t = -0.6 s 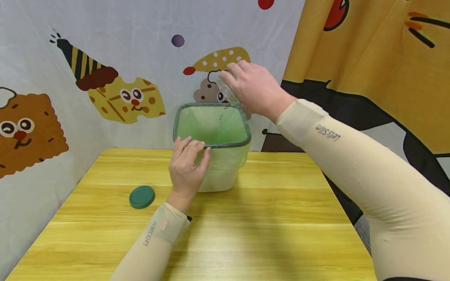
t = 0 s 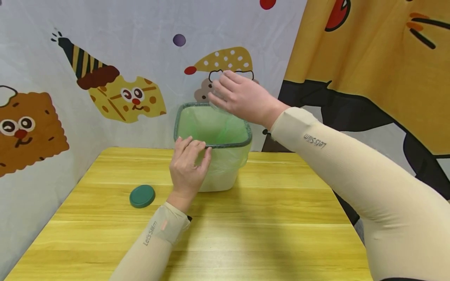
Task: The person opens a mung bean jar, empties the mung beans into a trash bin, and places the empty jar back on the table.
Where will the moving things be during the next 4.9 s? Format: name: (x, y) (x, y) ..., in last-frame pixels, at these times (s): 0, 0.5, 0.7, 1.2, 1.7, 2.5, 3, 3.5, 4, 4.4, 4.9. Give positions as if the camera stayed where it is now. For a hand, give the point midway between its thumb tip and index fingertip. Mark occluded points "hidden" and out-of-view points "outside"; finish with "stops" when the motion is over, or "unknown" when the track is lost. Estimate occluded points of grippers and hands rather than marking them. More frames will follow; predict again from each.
small clear jar: (222, 95) (221, 112) (219, 117) (245, 102) (285, 166) (291, 190) (292, 190) (292, 195) (289, 199) stops
left hand: (207, 146) (208, 146) (207, 146) (207, 146) (207, 145) (207, 146) (208, 146) (205, 171) (192, 209) (195, 218) (195, 219)
right hand: (221, 93) (216, 113) (218, 110) (242, 105) (278, 162) (289, 187) (291, 188) (291, 192) (289, 196) stops

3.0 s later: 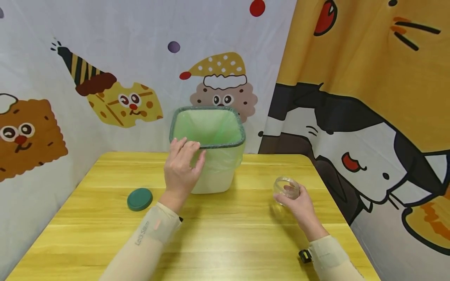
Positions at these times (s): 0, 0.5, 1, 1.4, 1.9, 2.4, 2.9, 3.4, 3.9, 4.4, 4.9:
small clear jar: (286, 190) (287, 195) (284, 199) (284, 200) (283, 200) (283, 201) (281, 198) (270, 179) (260, 166) (256, 164) (256, 164)
left hand: (202, 148) (198, 172) (187, 210) (190, 219) (191, 220) stops
right hand: (286, 188) (285, 192) (284, 197) (283, 198) (283, 199) (283, 202) (281, 198) (271, 179) (262, 168) (273, 171) (294, 182)

